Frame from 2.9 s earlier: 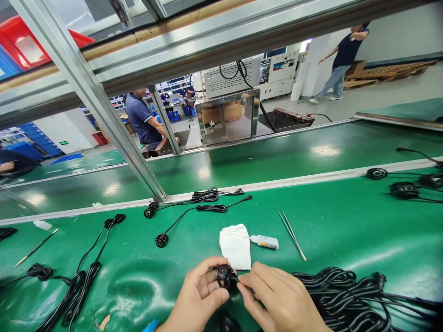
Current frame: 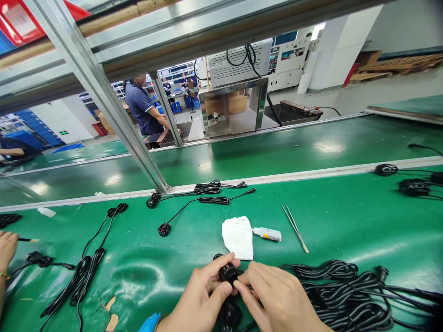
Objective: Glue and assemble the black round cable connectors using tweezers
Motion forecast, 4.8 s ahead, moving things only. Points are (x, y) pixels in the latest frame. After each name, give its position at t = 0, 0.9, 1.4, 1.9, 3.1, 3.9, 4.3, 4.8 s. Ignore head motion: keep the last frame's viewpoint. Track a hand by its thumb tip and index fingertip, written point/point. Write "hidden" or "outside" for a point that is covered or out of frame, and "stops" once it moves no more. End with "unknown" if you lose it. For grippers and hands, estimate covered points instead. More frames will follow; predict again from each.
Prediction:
black round connector with cable: (228, 274) (226, 271) (226, 280) (228, 280) (224, 269) (223, 267) (223, 266) (223, 270)
small glue bottle: (268, 234) (268, 234) (268, 234) (266, 233) (276, 219) (269, 237) (277, 233) (268, 233)
left hand: (235, 282)/(237, 255) (229, 275)/(234, 253) (236, 291)/(233, 269) (238, 295)/(233, 270) (233, 276)/(225, 260) (232, 272)/(225, 259) (231, 270)/(224, 258) (232, 275)/(225, 262)
right hand: (245, 279)/(244, 289) (248, 276)/(244, 282) (239, 286)/(241, 292) (262, 229)/(262, 228) (270, 216)/(266, 224) (260, 235)/(258, 240) (267, 232)/(264, 234) (259, 232)/(260, 231)

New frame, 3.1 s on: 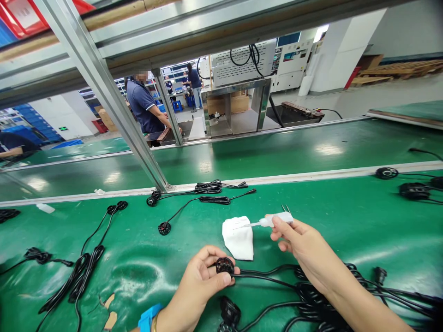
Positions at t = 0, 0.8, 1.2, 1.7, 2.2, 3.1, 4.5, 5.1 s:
small glue bottle: (278, 219) (271, 237) (280, 233) (270, 233) (265, 238) stops
metal tweezers: (286, 209) (286, 209) (286, 209) (286, 209) (286, 209) (286, 209) (294, 229) (252, 280)
left hand: (234, 275)/(226, 259) (233, 271)/(226, 258) (232, 269)/(225, 257) (233, 274)/(226, 261) (234, 275)/(227, 261) (235, 283)/(229, 266) (234, 282)/(230, 261) (231, 284)/(232, 267)
right hand: (272, 216)/(267, 224) (262, 235)/(259, 240) (269, 232)/(265, 234) (260, 232)/(261, 231) (252, 259)/(249, 248) (245, 281)/(238, 285) (294, 224)/(294, 218) (249, 277)/(240, 276)

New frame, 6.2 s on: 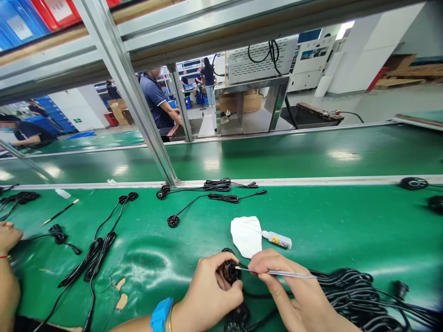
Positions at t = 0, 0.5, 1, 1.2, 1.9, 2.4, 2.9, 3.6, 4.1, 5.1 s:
metal tweezers: (278, 273) (270, 281) (263, 306) (265, 306) (283, 262) (280, 287) (317, 225) (329, 228) stops
left hand: (240, 286)/(243, 270) (240, 287)/(246, 276) (241, 292)/(246, 283) (240, 293)/(246, 285) (238, 286)/(243, 276) (238, 292)/(242, 268) (235, 286)/(240, 262) (240, 273)/(239, 253) (233, 273)/(232, 268) (235, 287)/(244, 271)
right hand: (267, 276)/(256, 276) (261, 280)/(249, 282) (258, 302)/(244, 302) (261, 301)/(245, 304) (269, 267)/(261, 268) (269, 286)/(260, 291) (305, 231)/(298, 227) (252, 282)/(246, 283) (258, 283)/(253, 289) (254, 286)/(249, 291)

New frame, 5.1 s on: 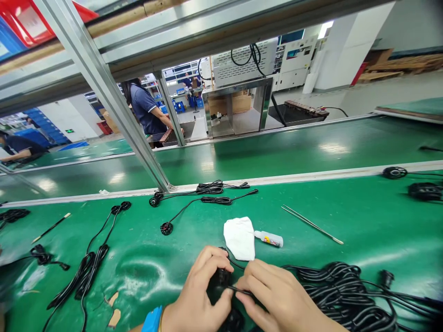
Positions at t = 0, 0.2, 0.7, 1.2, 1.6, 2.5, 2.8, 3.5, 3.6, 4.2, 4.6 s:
black round connector with cable: (221, 279) (223, 287) hidden hidden hidden hidden hidden hidden hidden hidden hidden
black round connector with cable: (167, 228) (167, 228) (168, 229) (162, 219) (206, 244) (222, 266) (225, 276) (220, 274) (220, 271) (226, 271) (226, 266)
left hand: (227, 292)/(235, 274) (230, 298)/(235, 288) (171, 228)/(168, 214) (169, 218)/(165, 207) (211, 250)/(208, 232) (216, 265)/(228, 252) (218, 268)/(234, 261) (218, 258)/(232, 266) (217, 257)/(230, 259) (223, 266)/(232, 257) (223, 269)/(231, 255)
right hand: (245, 289)/(241, 295) (245, 293)/(241, 298) (245, 238)/(242, 239) (225, 197)/(225, 193) (360, 276)/(345, 265) (253, 281)/(240, 273) (256, 291)/(232, 283) (248, 278)/(232, 267) (248, 273)/(242, 275) (249, 279)/(248, 289) (252, 279)/(256, 294)

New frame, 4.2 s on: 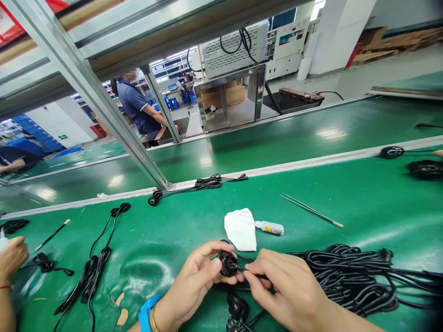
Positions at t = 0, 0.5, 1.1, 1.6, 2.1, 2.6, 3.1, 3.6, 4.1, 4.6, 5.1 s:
black round connector with cable: (228, 264) (228, 259) (231, 264) (226, 267) (217, 280) (224, 277) (232, 277) (232, 276) (234, 279) (229, 280) (229, 275)
left hand: (224, 259)/(233, 249) (224, 262)/(231, 247) (226, 261)/(235, 249) (236, 272)/(240, 251) (220, 262)/(241, 266) (222, 260)/(238, 262) (227, 258)/(239, 261) (229, 263)/(241, 258) (229, 264)/(242, 265) (226, 261)/(238, 264) (222, 255)/(230, 253)
right hand: (251, 269)/(251, 280) (254, 269)/(258, 284) (251, 267)/(258, 283) (247, 275)/(250, 287) (249, 270)/(242, 274) (256, 271)/(240, 266) (268, 287)/(240, 271) (261, 281)/(239, 273) (253, 277)/(238, 272) (256, 267)/(236, 272) (257, 289)/(238, 276)

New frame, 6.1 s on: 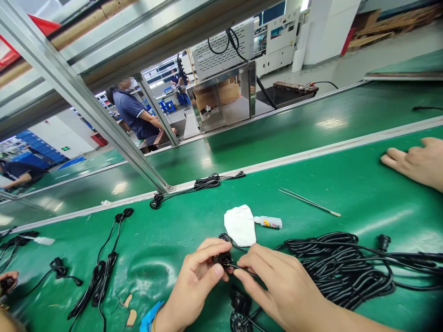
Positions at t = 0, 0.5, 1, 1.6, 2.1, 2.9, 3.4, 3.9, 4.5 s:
black round connector with cable: (224, 262) (226, 258) (229, 260) (227, 256) (227, 258) (225, 263) (230, 267) (225, 261) (218, 251)
small glue bottle: (269, 221) (269, 221) (269, 221) (269, 221) (269, 221) (269, 221) (269, 220) (275, 200) (280, 208)
left hand: (223, 266)/(231, 247) (231, 268)/(230, 239) (237, 271)/(236, 244) (230, 265)/(231, 240) (232, 270)/(230, 240) (234, 272)/(231, 251) (238, 278)/(235, 257) (234, 269)/(231, 250) (225, 257)/(220, 243)
right hand: (242, 269)/(241, 272) (244, 265)/(251, 283) (243, 263)/(246, 279) (244, 265)/(242, 268) (245, 264)/(242, 270) (240, 269)/(240, 274) (262, 217)/(269, 217) (266, 200)/(265, 199) (268, 207)/(266, 205)

